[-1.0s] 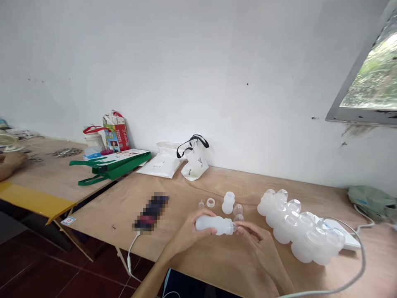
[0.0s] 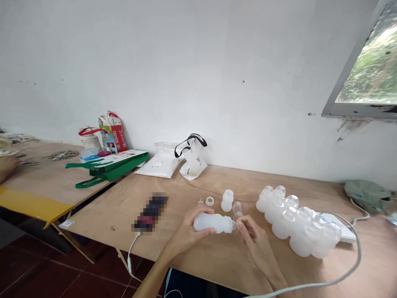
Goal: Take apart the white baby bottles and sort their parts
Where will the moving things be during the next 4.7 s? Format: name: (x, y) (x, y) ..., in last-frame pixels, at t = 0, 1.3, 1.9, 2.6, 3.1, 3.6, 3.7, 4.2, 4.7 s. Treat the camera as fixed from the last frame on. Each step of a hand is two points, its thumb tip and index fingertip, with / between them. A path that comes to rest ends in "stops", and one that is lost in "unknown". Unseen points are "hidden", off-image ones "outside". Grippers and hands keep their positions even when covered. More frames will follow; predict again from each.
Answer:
white baby bottle: (210, 223) (211, 223) (215, 229) (213, 228) (214, 227) (211, 223) (211, 225) (209, 222) (203, 214)
white collar with clear nipple: (229, 224) (229, 224) (233, 232) (231, 228) (231, 226) (228, 219) (229, 222) (225, 220) (220, 213)
left hand: (216, 231)/(214, 215) (218, 233)/(214, 218) (222, 240)/(219, 223) (219, 241)/(218, 223) (220, 237)/(221, 224) (216, 219)/(215, 215) (216, 221)/(215, 217) (216, 229)/(214, 215) (208, 217)/(204, 208)
right hand: (238, 222)/(237, 233) (234, 232)/(232, 223) (238, 228)/(236, 234) (236, 227)/(235, 235) (236, 219)/(237, 233) (235, 222)/(230, 216) (234, 224)/(230, 217) (236, 222)/(231, 217) (240, 226)/(236, 210)

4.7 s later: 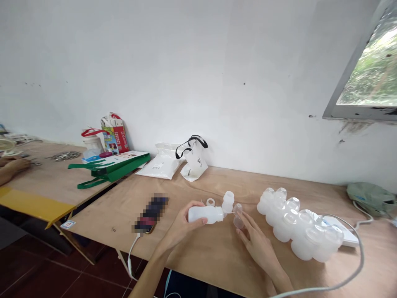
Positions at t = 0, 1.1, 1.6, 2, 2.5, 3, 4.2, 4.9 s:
white baby bottle: (203, 215) (213, 225) (224, 232) (216, 223) (220, 224) (220, 224) (227, 224) (234, 222)
white collar with clear nipple: (220, 214) (231, 227) (235, 224) (218, 214) (223, 213) (223, 213) (230, 215) (237, 213)
clear bottle cap: (238, 221) (239, 227) (240, 221) (219, 211) (224, 209) (224, 209) (230, 211) (238, 209)
left hand: (208, 219)/(205, 209) (219, 229)/(211, 220) (232, 249)/(225, 234) (221, 234)/(219, 221) (224, 239)/(221, 219) (223, 241)/(221, 221) (224, 241)/(224, 222) (211, 211)/(211, 201)
right hand: (240, 228)/(236, 212) (239, 234)/(238, 223) (244, 228)/(240, 214) (226, 231)/(221, 220) (229, 236)/(225, 223) (228, 236)/(222, 225) (225, 232)/(235, 209) (233, 227)/(241, 210)

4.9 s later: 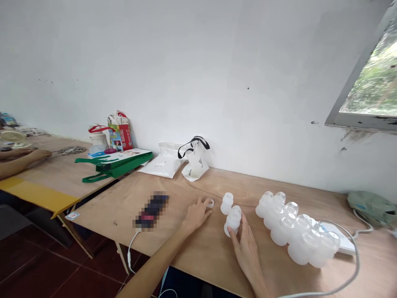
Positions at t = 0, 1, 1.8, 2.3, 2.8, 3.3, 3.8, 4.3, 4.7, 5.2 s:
white collar ring: (211, 204) (209, 214) (215, 217) (216, 219) (216, 218) (217, 222) (218, 225) (219, 226) (218, 227) (221, 231)
clear silicone nipple: hidden (210, 224) (217, 227) (223, 230) (221, 229) (224, 226) (221, 227) (219, 229) (219, 228) (221, 232)
left hand: (210, 211)/(211, 201) (211, 215)/(208, 223) (213, 219)/(215, 222) (217, 225)/(220, 229) (215, 222)/(218, 226) (216, 220)/(215, 221) (218, 222)/(222, 226) (220, 227)/(223, 231) (219, 226)/(222, 228) (223, 232)/(226, 231)
right hand: (230, 228)/(240, 211) (220, 240)/(216, 240) (220, 238)/(217, 234) (221, 238)/(221, 241) (223, 237)/(220, 236) (230, 237)/(225, 233) (223, 238)/(217, 232) (223, 237)/(216, 229) (222, 236)/(220, 231) (223, 235)/(220, 230)

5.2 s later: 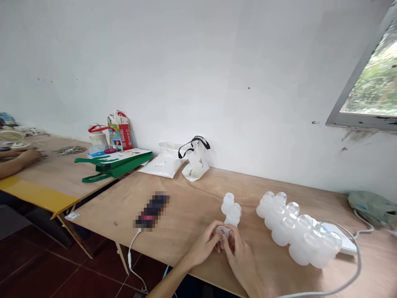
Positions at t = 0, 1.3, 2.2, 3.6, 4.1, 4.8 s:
white baby bottle: (233, 218) (231, 220) (268, 192) (265, 195) stops
white collar with clear nipple: (236, 211) (234, 212) (281, 188) (268, 191) stops
clear bottle cap: (237, 208) (235, 209) (287, 188) (270, 187) stops
white collar ring: (222, 232) (223, 241) (224, 242) (216, 227) (218, 230) (220, 231)
clear silicone nipple: (222, 233) (223, 241) (224, 242) (216, 227) (218, 231) (219, 232)
left hand: (224, 232)/(227, 231) (222, 242)/(227, 241) (224, 242)/(230, 244) (216, 224)/(221, 226) (218, 224)/(224, 230) (220, 229)/(225, 233)
right hand: (224, 235)/(221, 230) (233, 217)/(233, 202) (273, 193)/(286, 182) (237, 211)/(233, 211) (219, 228)/(219, 238) (218, 229)/(222, 240)

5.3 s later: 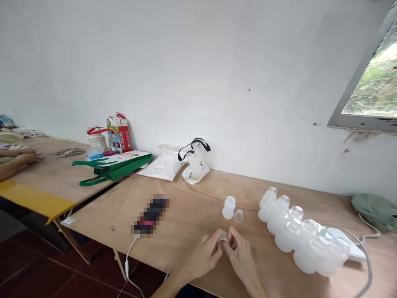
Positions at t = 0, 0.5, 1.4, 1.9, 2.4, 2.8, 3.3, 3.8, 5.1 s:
clear silicone nipple: (223, 241) (223, 240) (220, 240) (220, 238) (220, 237) (221, 239) (219, 234) (219, 229) (225, 230)
left hand: (221, 247)/(229, 245) (223, 244)/(228, 244) (219, 234)/(221, 239) (219, 234)/(222, 237) (219, 238)/(223, 241) (219, 240)/(224, 241) (217, 238)/(220, 235) (216, 239)/(218, 232) (222, 238)/(222, 239)
right hand: (223, 240)/(231, 248) (223, 238)/(228, 247) (222, 235)/(226, 248) (223, 238)/(224, 244) (223, 239)/(223, 244) (222, 239)/(223, 244) (222, 239)/(223, 245) (225, 239)/(223, 239) (225, 235)/(226, 241)

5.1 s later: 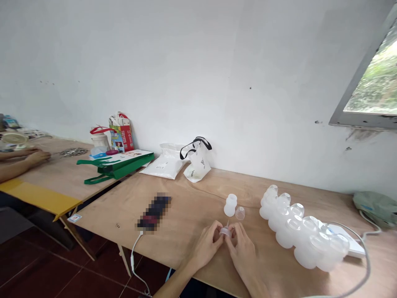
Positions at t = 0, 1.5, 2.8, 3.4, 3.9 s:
clear silicone nipple: (227, 226) (224, 229) (224, 227) (220, 229) (216, 228)
left hand: (224, 234)/(224, 235) (224, 231)/(225, 233) (224, 230)/(222, 232) (220, 226)/(221, 230) (220, 225)/(223, 224)
right hand: (227, 231)/(228, 237) (228, 233)/(222, 233) (229, 232)/(224, 235) (230, 231)/(223, 223) (226, 235)/(218, 223)

